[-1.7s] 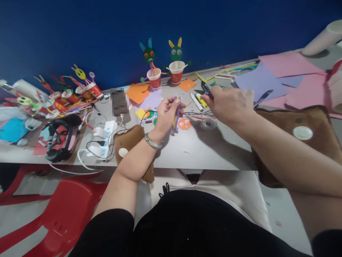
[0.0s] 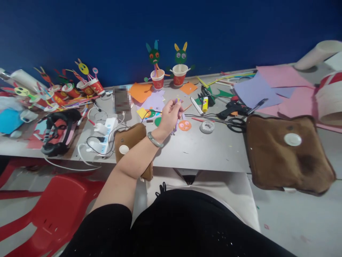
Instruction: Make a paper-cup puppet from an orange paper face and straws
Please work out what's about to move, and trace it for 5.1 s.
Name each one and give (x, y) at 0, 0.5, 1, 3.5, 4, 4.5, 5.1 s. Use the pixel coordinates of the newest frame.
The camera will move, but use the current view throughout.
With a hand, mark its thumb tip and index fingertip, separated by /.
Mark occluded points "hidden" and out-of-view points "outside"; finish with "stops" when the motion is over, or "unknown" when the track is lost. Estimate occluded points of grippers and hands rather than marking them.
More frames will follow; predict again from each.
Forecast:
red and white paper cup: hidden hidden hidden hidden hidden (260, 92) (209, 95)
bundle of purple and yellow straws: (177, 116) (180, 115) (177, 113) (178, 123) (178, 124) (170, 125) (168, 121)
left hand: (181, 100)/(182, 103) (184, 103)/(186, 102) (180, 100)/(179, 102) (179, 107)/(179, 105) (179, 108)/(180, 106) (173, 109)/(176, 102) (166, 102)/(168, 97)

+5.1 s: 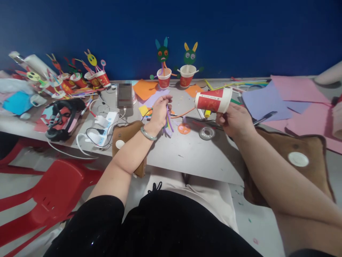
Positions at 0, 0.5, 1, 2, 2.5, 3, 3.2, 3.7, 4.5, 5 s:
red and white paper cup: (214, 101) (224, 101) (198, 130) (169, 96) (159, 91) (137, 81) (137, 81) (144, 83) (165, 92) (173, 96)
yellow glue bottle: (207, 114) (207, 114) (207, 114) (207, 114) (207, 114) (207, 114) (207, 114) (207, 114) (215, 100) (215, 96)
left hand: (168, 102)/(171, 97) (165, 96)/(172, 97) (171, 98)/(172, 95) (173, 94)/(172, 90) (155, 88)/(165, 88) (130, 77)/(140, 73) (129, 77)/(141, 76) (137, 77)/(150, 79) (164, 86)/(169, 90) (176, 93)/(176, 96)
right hand: (214, 104)/(221, 106) (221, 110)/(231, 109) (204, 124)/(204, 124) (242, 99)/(244, 98) (253, 97)/(257, 99) (241, 100)/(244, 104) (252, 95)/(258, 95) (271, 96)/(278, 91) (215, 105)/(219, 97) (209, 106)/(212, 107)

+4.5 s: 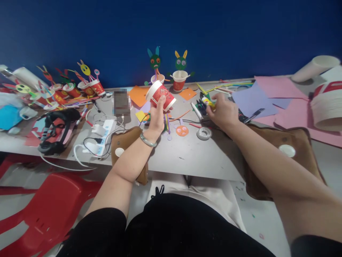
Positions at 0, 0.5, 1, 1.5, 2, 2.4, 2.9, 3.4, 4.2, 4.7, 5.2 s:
red and white paper cup: (161, 97) (168, 101) (173, 103) (185, 111) (179, 107) (174, 105) (184, 110) (188, 111) (175, 107) (177, 110) (177, 111)
small dark purple snips: hidden hidden hidden (208, 106) (211, 106) (206, 114) (217, 110) (207, 115) (186, 121) stops
left hand: (159, 92)/(164, 95) (172, 97)/(172, 101) (174, 99)/(177, 101) (197, 123)/(183, 103) (183, 102)/(184, 108) (173, 96)/(181, 111) (192, 115)/(189, 110) (192, 110)/(192, 113) (170, 97)/(182, 112) (172, 99)/(180, 111) (171, 100)/(179, 111)
right hand: (208, 106)/(211, 99) (203, 107)/(206, 109) unknown

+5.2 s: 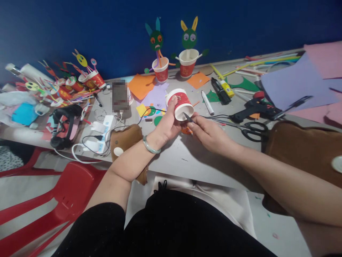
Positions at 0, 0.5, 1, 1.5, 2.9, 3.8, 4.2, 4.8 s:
red and white paper cup: (180, 105) (180, 105) (181, 107) (181, 107) (177, 99) stops
left hand: (173, 92)/(183, 105) (176, 91)/(187, 105) (176, 91)/(184, 108) (176, 92)/(186, 108) (184, 95)/(187, 105) (183, 93)/(191, 104) (179, 95)/(188, 104) (182, 93)/(190, 105)
right hand: (186, 123)/(193, 130) (188, 123)/(191, 128) (190, 123)/(190, 123) (191, 123)/(194, 124) (191, 121)/(190, 119) (185, 123)/(189, 128) (184, 120)/(189, 127) (185, 121)/(187, 124)

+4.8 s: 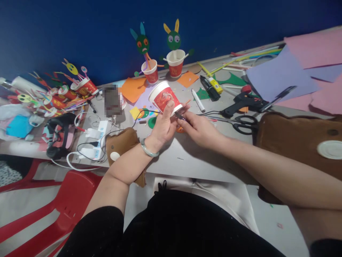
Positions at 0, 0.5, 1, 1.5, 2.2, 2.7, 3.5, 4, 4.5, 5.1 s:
red and white paper cup: (165, 99) (166, 97) (170, 94) (168, 94) (168, 100) (168, 100) (183, 114) (193, 124) (172, 105) (164, 98)
left hand: (171, 94)/(180, 104) (168, 94)/(179, 104) (169, 95)/(175, 96) (172, 93)/(180, 99) (176, 96)/(181, 104) (174, 95)/(179, 106) unknown
right hand: (177, 120)/(179, 123) (179, 120)/(177, 120) (183, 117)/(184, 116) (178, 113)/(186, 123) (181, 117)/(187, 123) (194, 117)/(187, 112) (182, 122)/(183, 119) unknown

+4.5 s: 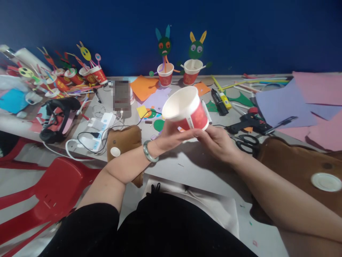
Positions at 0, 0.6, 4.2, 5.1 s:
red and white paper cup: (186, 111) (179, 103) hidden (197, 117)
left hand: (202, 123)/(191, 110) (175, 93)/(184, 107) unknown
right hand: (193, 128)/(198, 139) (203, 121)/(195, 137) unknown

